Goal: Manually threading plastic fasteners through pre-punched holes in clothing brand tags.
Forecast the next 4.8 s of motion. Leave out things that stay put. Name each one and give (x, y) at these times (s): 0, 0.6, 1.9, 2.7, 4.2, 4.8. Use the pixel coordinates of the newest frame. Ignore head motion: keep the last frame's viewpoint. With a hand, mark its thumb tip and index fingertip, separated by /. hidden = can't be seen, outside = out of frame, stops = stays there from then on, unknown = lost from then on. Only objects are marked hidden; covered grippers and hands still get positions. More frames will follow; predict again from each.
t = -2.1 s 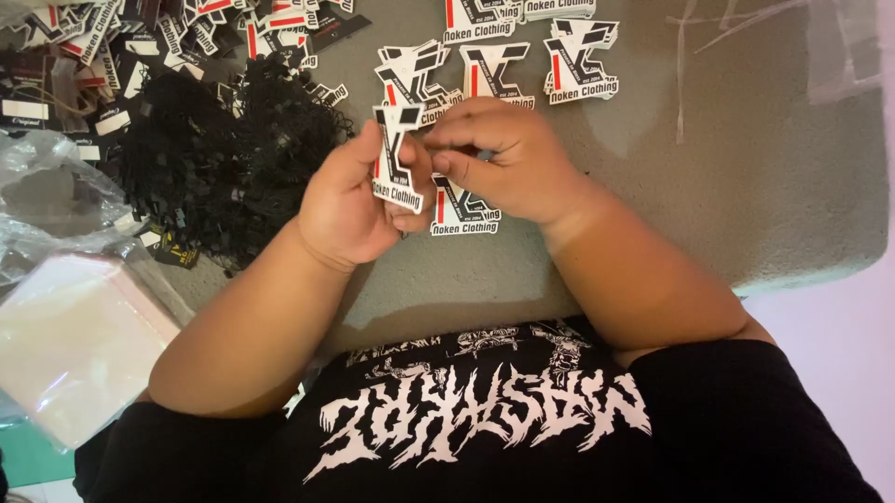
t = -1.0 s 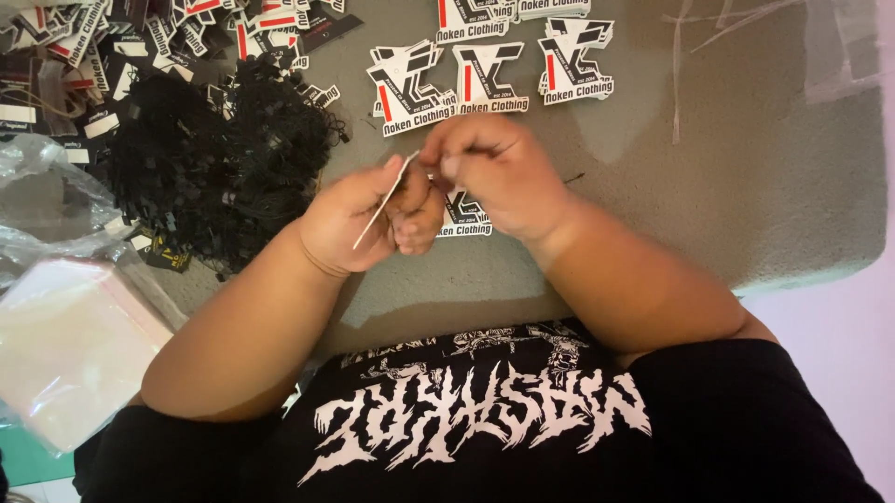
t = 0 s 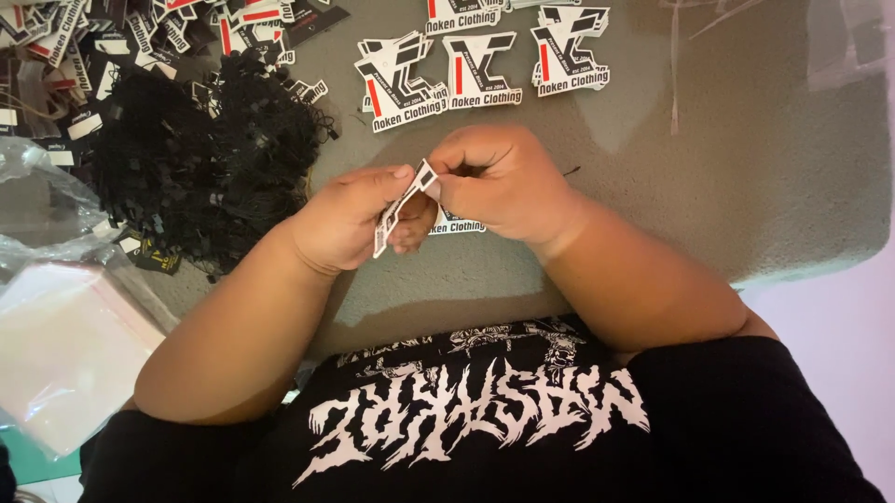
white Noken Clothing tag: (403, 207) (413, 198) (407, 204) (415, 218) (451, 197) (443, 208)
black string fastener: (468, 170) (474, 164) (476, 176) hidden hidden (483, 144)
left hand: (411, 162)/(389, 214) (416, 159)/(436, 185) (411, 166)/(393, 205) (412, 178)/(427, 211) (431, 197)/(432, 176) (358, 154)/(348, 127)
right hand: (424, 188)/(429, 190) (431, 160)/(429, 168) (420, 183)/(413, 188) (435, 167)/(425, 158) (468, 154)/(479, 136) (460, 136)/(481, 141)

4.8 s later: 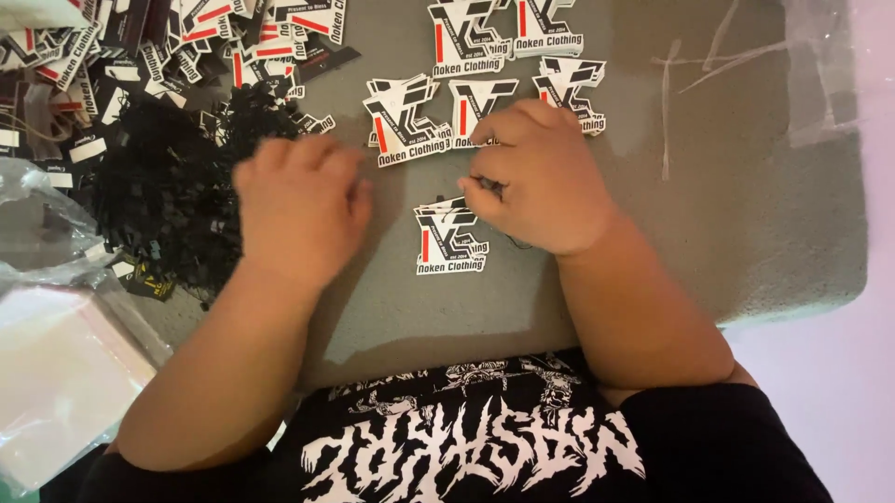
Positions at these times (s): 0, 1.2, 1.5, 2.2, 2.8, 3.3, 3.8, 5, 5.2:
white Noken Clothing tag: (466, 39) (466, 39) (466, 39) (466, 39) (466, 39) (466, 39) (466, 39) (463, 27) (464, 17)
black string fastener: (488, 184) (406, 191) (403, 184) hidden hidden (340, 269) (365, 232) (368, 241) (370, 241)
left hand: (364, 188)/(356, 162) (393, 187)/(389, 191) (361, 178)/(353, 169) (399, 210)/(406, 178) (404, 190)/(414, 203) (315, 180)/(312, 209) (365, 165)/(382, 160) (375, 180)/(401, 178) (374, 173)/(398, 173)
right hand: (466, 176)/(486, 182) (405, 189)/(412, 186) (432, 192)/(444, 195) (450, 197)/(449, 194) (556, 101)/(558, 102) (451, 196)/(458, 197) (453, 65)/(482, 28) outside/(510, 7) outside

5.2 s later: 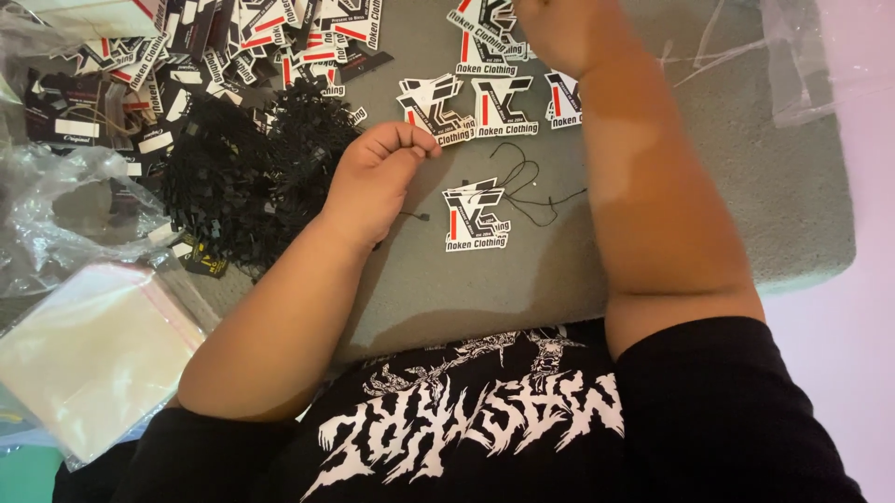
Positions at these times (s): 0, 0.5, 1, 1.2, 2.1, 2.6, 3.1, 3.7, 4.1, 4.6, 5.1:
white Noken Clothing tag: (488, 20) (438, 156) (455, 169) (462, 176) (465, 171) (458, 155) (454, 153) (463, 169) (457, 170) stops
left hand: (413, 153)/(434, 152) (438, 163)/(438, 168) (437, 178)/(448, 181) (442, 182)/(451, 186) (444, 177)/(452, 184) (437, 166)/(450, 158) (444, 175)/(440, 139) (448, 184)/(459, 160) (451, 183)/(462, 163) (452, 188)/(448, 181) (456, 190)/(446, 180)
right hand: outside/(533, 5) (459, 109)/(445, 115) (459, 182)/(466, 177) (472, 172)/(480, 171) (454, 185)/(461, 185) (501, 126)/(504, 125) (474, 154)/(465, 142) (477, 171)/(466, 143) (474, 168)/(458, 155) (480, 181)/(463, 172) (472, 178)/(469, 178)

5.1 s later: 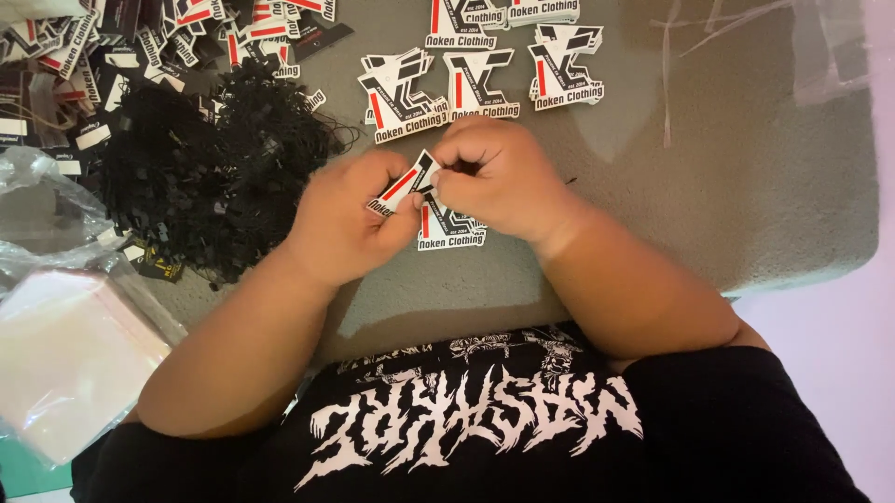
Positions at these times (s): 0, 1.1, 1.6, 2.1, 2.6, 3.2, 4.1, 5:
white Noken Clothing tag: (408, 184) (401, 171) (418, 186) (427, 165) (408, 187) (400, 192) (414, 183) (408, 160)
black string fastener: hidden (444, 157) (450, 158) (463, 158) (460, 163) hidden hidden hidden
left hand: (417, 192)/(407, 180) (410, 180)/(410, 154) (427, 202)/(423, 160) (405, 179)/(409, 174) (409, 190)/(417, 170) (400, 184)/(412, 180) (411, 178)/(414, 176) (378, 148)/(393, 153)
right hand: (437, 177)/(432, 178) (435, 155)/(433, 163) (443, 159)/(439, 166) (431, 167)/(438, 173) (430, 157)/(432, 164) (440, 177)/(437, 187) (475, 169)/(459, 151) (448, 149)/(437, 148)

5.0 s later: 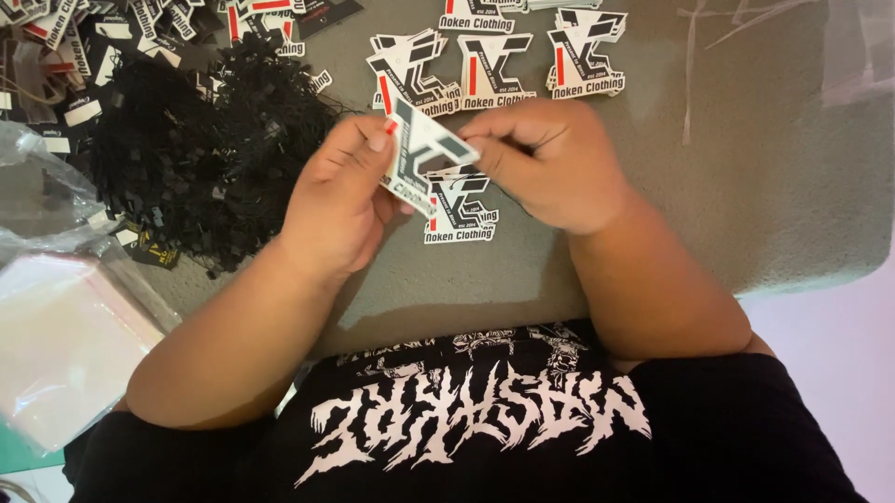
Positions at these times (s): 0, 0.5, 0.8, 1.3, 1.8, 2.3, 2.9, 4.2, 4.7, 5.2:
white Noken Clothing tag: (418, 151) (421, 158) (425, 173) (421, 169) (432, 167) (433, 171) (438, 168) (439, 191) (425, 144) (428, 183)
black string fastener: hidden (470, 131) (463, 136) (452, 144) (454, 146) (456, 151) (462, 152) hidden hidden hidden
left hand: (386, 137)/(402, 143) (407, 150)/(400, 144) (426, 163)/(429, 139) (414, 159)/(423, 133) (425, 185)/(433, 141) (434, 191)/(436, 150) (441, 195)/(437, 159) (423, 173)/(430, 159) (413, 166)/(409, 138) (406, 177)/(425, 153)
right hand: (461, 141)/(450, 139) (481, 125)/(476, 129) (447, 129)/(443, 142) (445, 136)/(448, 146) (453, 135)/(457, 161) (456, 139)/(465, 167) (458, 142)/(465, 161) (444, 179)/(440, 181) (443, 169)/(445, 165) (477, 137)/(450, 123)

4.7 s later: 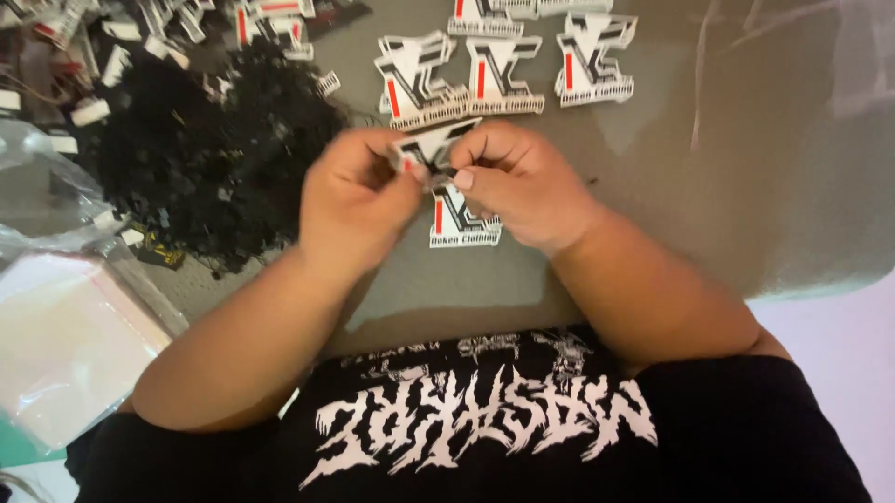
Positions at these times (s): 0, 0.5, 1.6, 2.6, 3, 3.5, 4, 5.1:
white Noken Clothing tag: (435, 154) (437, 192) (416, 191) (436, 192) (458, 221) (456, 216) (459, 225) (449, 225)
left hand: (422, 176)/(419, 148) (416, 186)/(435, 163) (404, 175)/(411, 167) (420, 178)/(418, 172) (443, 209)/(438, 201) (445, 202)/(439, 195) (455, 215)/(452, 187) (445, 202)/(446, 176)
right hand: (452, 179)/(455, 175) (487, 147)/(460, 133) (486, 163)/(490, 170) (559, 142)/(514, 137) (486, 188)/(487, 195) (463, 195)/(468, 177) (462, 203)/(484, 181) (467, 190)/(465, 180)

